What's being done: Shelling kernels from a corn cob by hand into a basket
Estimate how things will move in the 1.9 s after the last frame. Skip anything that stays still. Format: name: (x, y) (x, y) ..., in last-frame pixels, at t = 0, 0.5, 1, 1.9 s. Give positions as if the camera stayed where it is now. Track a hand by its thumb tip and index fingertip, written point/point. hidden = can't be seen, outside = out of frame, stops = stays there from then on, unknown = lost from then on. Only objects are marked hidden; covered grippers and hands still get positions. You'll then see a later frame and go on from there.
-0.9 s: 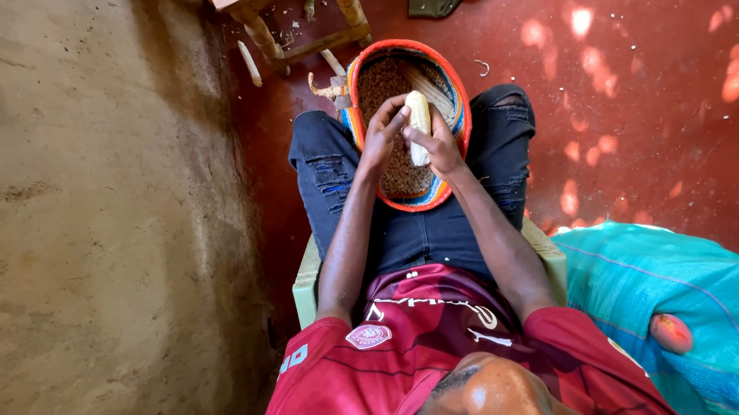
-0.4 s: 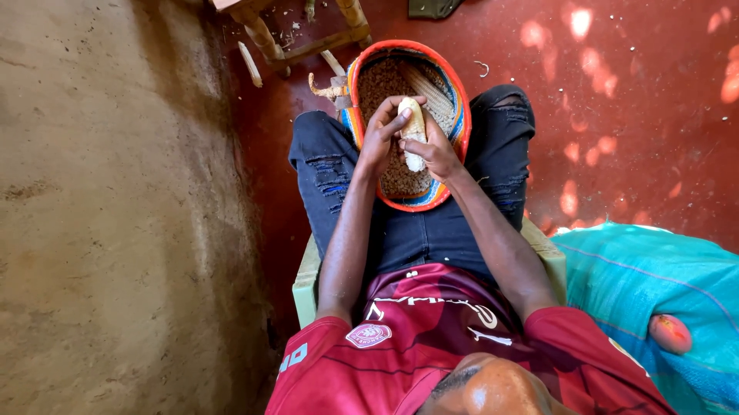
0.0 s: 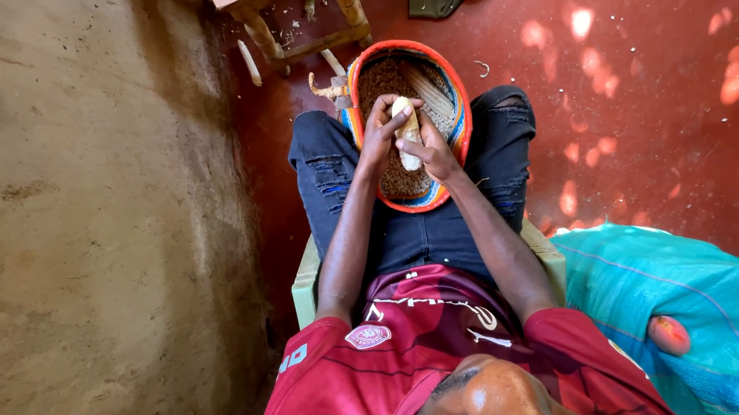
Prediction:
left hand: (409, 109)/(402, 100) (412, 109)/(410, 99) (408, 106)/(418, 96) (403, 107)/(416, 94)
right hand: (395, 141)/(399, 111) (397, 139)/(400, 108) (406, 128)/(402, 107) (399, 138)/(409, 113)

